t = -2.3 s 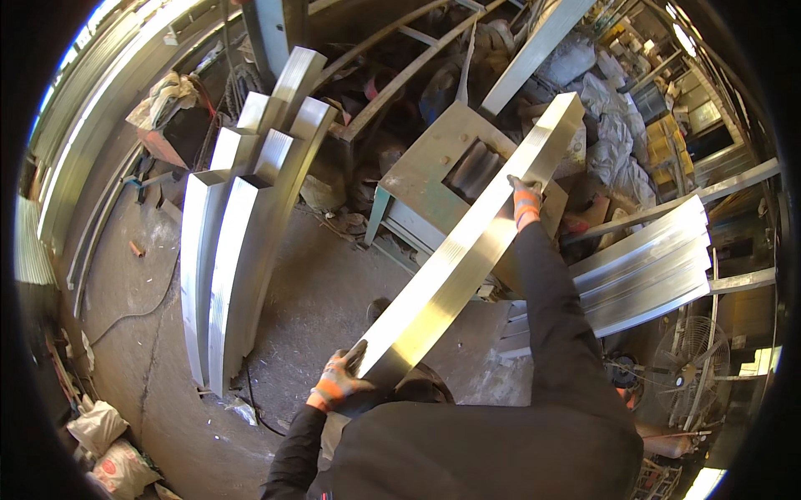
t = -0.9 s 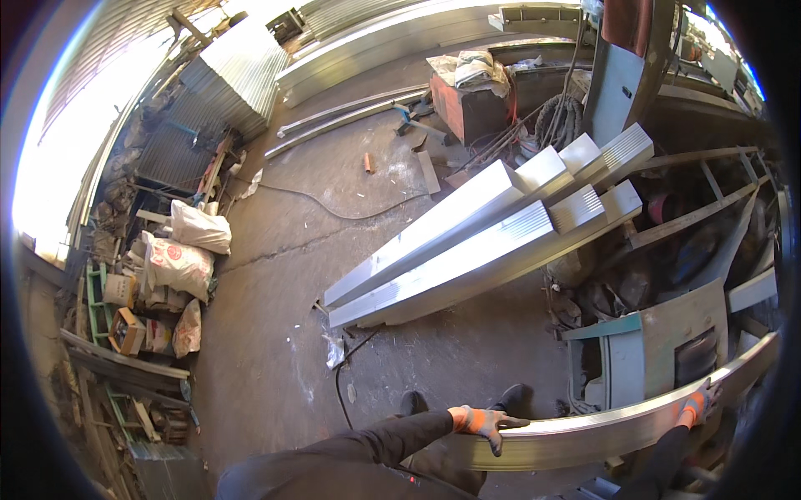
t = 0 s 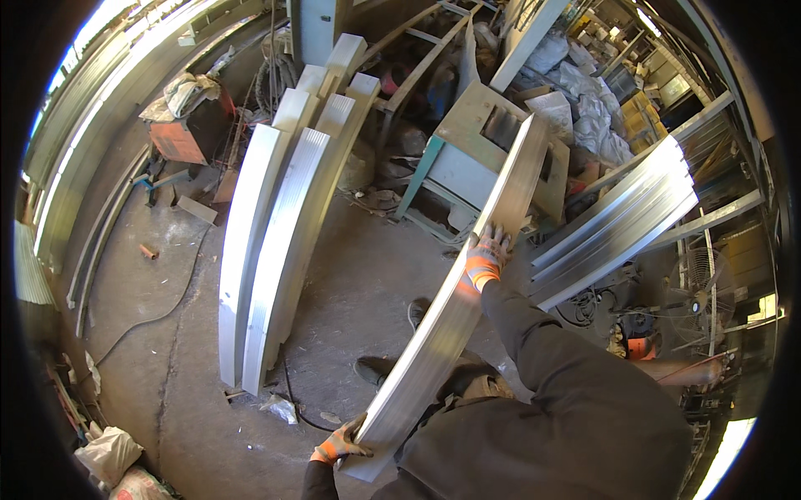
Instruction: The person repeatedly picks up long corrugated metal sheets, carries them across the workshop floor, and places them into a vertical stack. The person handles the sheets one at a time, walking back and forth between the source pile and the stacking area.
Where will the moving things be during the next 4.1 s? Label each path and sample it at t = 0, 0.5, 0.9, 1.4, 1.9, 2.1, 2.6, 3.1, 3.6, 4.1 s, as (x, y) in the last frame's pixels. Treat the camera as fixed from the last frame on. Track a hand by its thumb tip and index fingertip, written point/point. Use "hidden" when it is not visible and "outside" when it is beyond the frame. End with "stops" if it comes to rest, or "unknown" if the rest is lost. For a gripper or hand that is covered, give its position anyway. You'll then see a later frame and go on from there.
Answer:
long ribbed rectangular metal tube: (461, 300) (465, 273) (477, 234) (526, 162) (527, 154) (518, 164) (479, 253) (464, 309) (466, 283) (509, 198)
left hand: (371, 455)/(366, 416) (355, 445)/(341, 406) (379, 403)/(367, 367) (502, 237)/(480, 216) (494, 237)/(476, 215) (474, 268)/(456, 240) (403, 401)/(396, 361) (370, 474)/(364, 431) (360, 450)/(340, 406) (453, 328)/(440, 290)
right hand: (473, 235)/(491, 223) (471, 239)/(505, 234) (492, 210)/(502, 200) (527, 108)/(537, 101) (531, 108)/(538, 103) (523, 120)/(533, 113) (492, 190)/(506, 175) (470, 252)/(489, 232) (488, 241)/(498, 238) (509, 142)/(524, 128)

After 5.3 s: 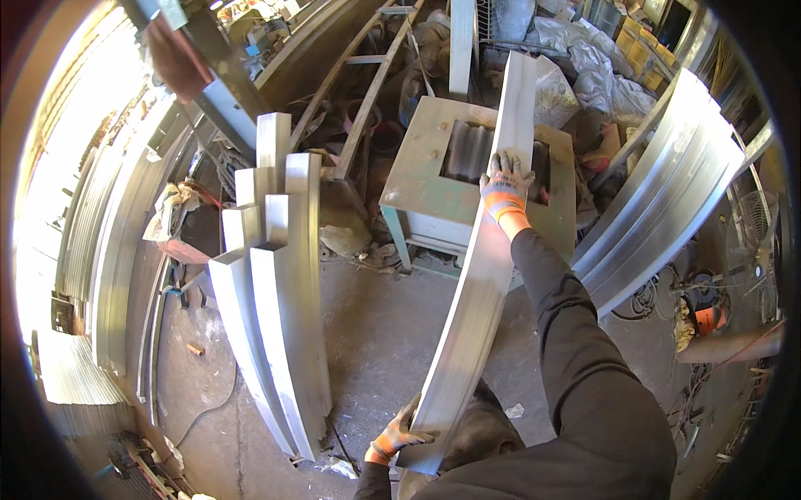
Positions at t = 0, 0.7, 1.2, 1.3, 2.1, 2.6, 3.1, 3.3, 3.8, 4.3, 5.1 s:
long ribbed rectangular metal tube: (486, 269) (446, 409) (440, 410) (439, 414) (502, 227) (506, 199) (484, 281) (465, 347) (432, 433) (434, 404) (510, 215)
left hand: (429, 440)/(422, 397) outside outside outside (467, 384)/(449, 343) (476, 335)/(459, 300) (430, 446)/(419, 402) (410, 485)/(399, 445) outside outside/(353, 496) (486, 361)/(463, 320)
right hand: (486, 177)/(496, 154) (450, 339)/(464, 312) (443, 369)/(494, 342) (453, 351)/(487, 325) (495, 129)/(507, 110) (500, 101)/(508, 86) (486, 177)/(499, 154) (472, 233)/(486, 205) (442, 348)/(458, 320) (458, 340)/(496, 314) (502, 108)/(509, 91)

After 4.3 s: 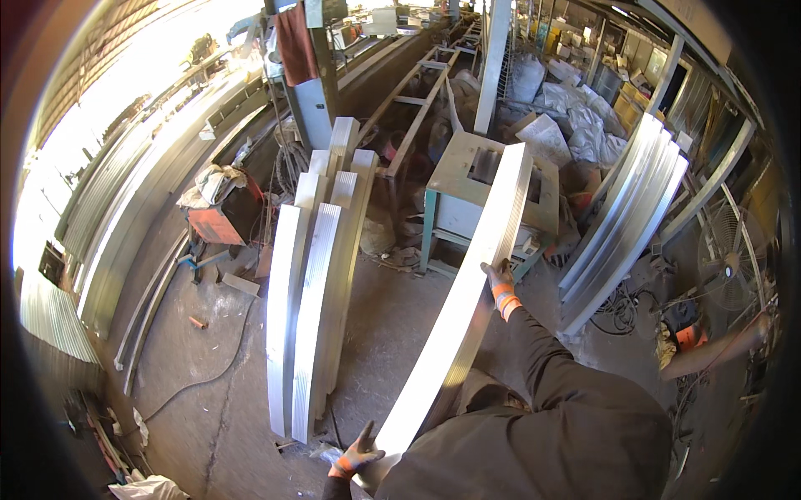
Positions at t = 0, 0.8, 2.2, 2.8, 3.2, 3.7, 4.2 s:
long ribbed rectangular metal tube: (466, 306) (514, 198) (469, 301) (468, 307) (476, 207) (329, 326) (481, 344)
left hand: (381, 455)/(374, 423) (503, 272)/(483, 258) (407, 457)/(401, 429) (376, 473)/(366, 445) (377, 419)/(345, 393) (358, 475)/(402, 478) (336, 456)/(319, 400)
right hand: (482, 265)/(505, 257) (511, 140)/(517, 131) (473, 246)/(486, 228) (482, 298)/(472, 295) (462, 283)/(469, 260) (424, 379)/(443, 303) (462, 396)/(423, 363)

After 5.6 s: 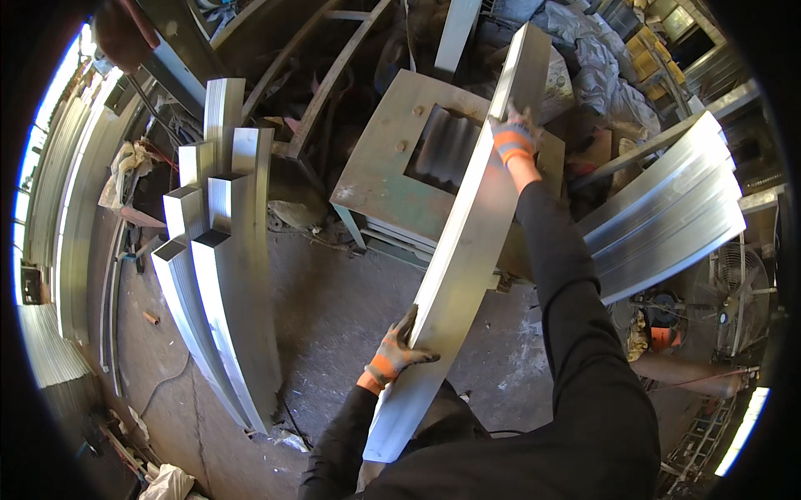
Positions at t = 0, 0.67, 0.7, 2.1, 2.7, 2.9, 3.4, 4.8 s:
long ribbed rectangular metal tube: (468, 250) (461, 246) (461, 253) (396, 381) (458, 243) (454, 246) (472, 208) (388, 418)
left hand: (435, 357)/(416, 309) (423, 345)/(417, 300) (417, 357)/(412, 311) (336, 482)/(339, 456) (369, 443)/(364, 398) (382, 414)/(374, 364) (433, 318)/(417, 270) outside/(337, 467)
right hand: (487, 119)/(510, 100) (490, 108)/(508, 94) (487, 116)/(505, 101) (420, 341)/(459, 308) (308, 370)/(307, 325) (396, 235)/(413, 197) (496, 79)/(513, 64) (398, 339)/(439, 307)

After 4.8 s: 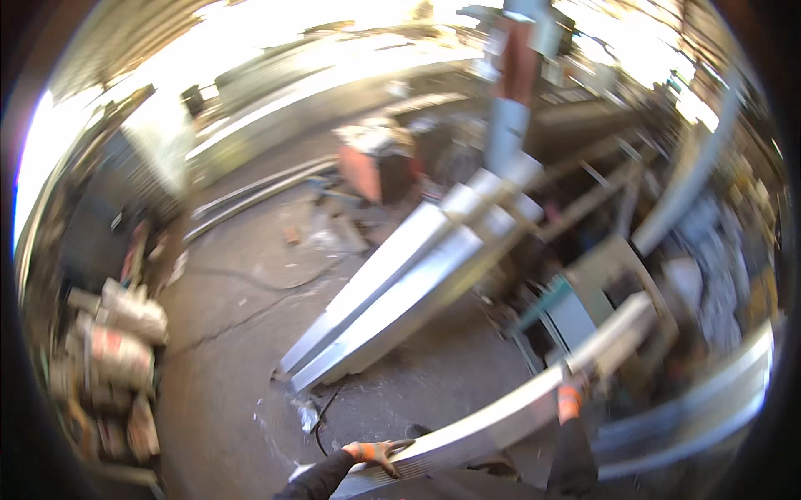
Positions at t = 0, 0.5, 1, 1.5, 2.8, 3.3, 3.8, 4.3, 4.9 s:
long ribbed rectangular metal tube: (516, 416) (543, 391) (616, 333) (631, 323) (520, 404) (558, 373) (607, 340) (625, 324) (597, 349)
left hand: (396, 476)/(414, 440) (441, 444)/(447, 427) (563, 385)/(560, 364) (594, 358)/(590, 341) (389, 468)/(410, 443) (413, 448)/(423, 416) (524, 410)/(523, 387) (583, 362)/(576, 346) (526, 403)/(529, 379)
right hand: (561, 367)/(589, 365) (599, 360)/(601, 353) (649, 282)/(661, 280) (662, 274)/(672, 269) (560, 364)/(585, 354) (578, 364)/(592, 365) (629, 301)/(647, 292) (659, 273)/(669, 268) (634, 299)/(648, 293)

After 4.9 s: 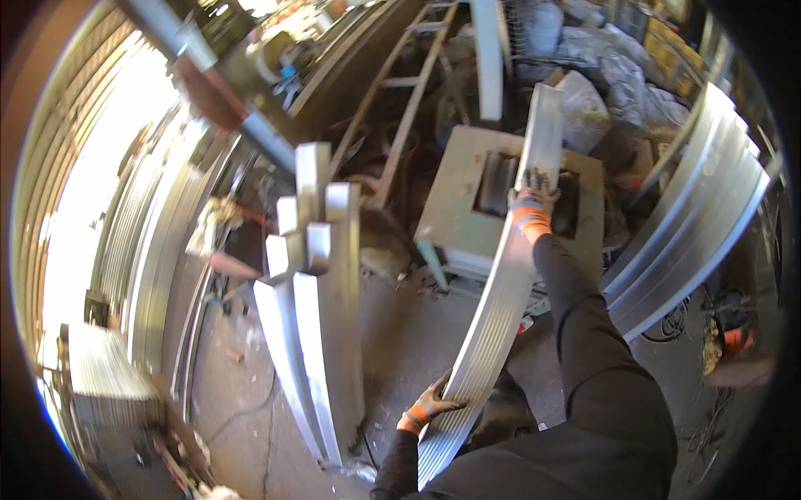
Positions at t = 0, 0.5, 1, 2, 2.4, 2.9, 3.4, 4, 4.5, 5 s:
long ribbed rectangular metal tube: (506, 290) (480, 387) (468, 397) (334, 396) (284, 419) (282, 478) (282, 493) outside outside outside
left hand: (462, 406)/(455, 370) (431, 493)/(426, 459) outside/(395, 483) (340, 443)/(307, 405) (314, 472)/(270, 451) outside/(292, 498) outside outside outside outside
right hand: (513, 192)/(527, 170) (490, 304)/(508, 277) (494, 355)/(527, 335) (354, 380)/(349, 376) (287, 322)/(274, 302) (239, 411)/(231, 401) (244, 454)/(235, 449) (233, 486)/(221, 480) (218, 468)/(214, 459) (224, 474)/(218, 466)

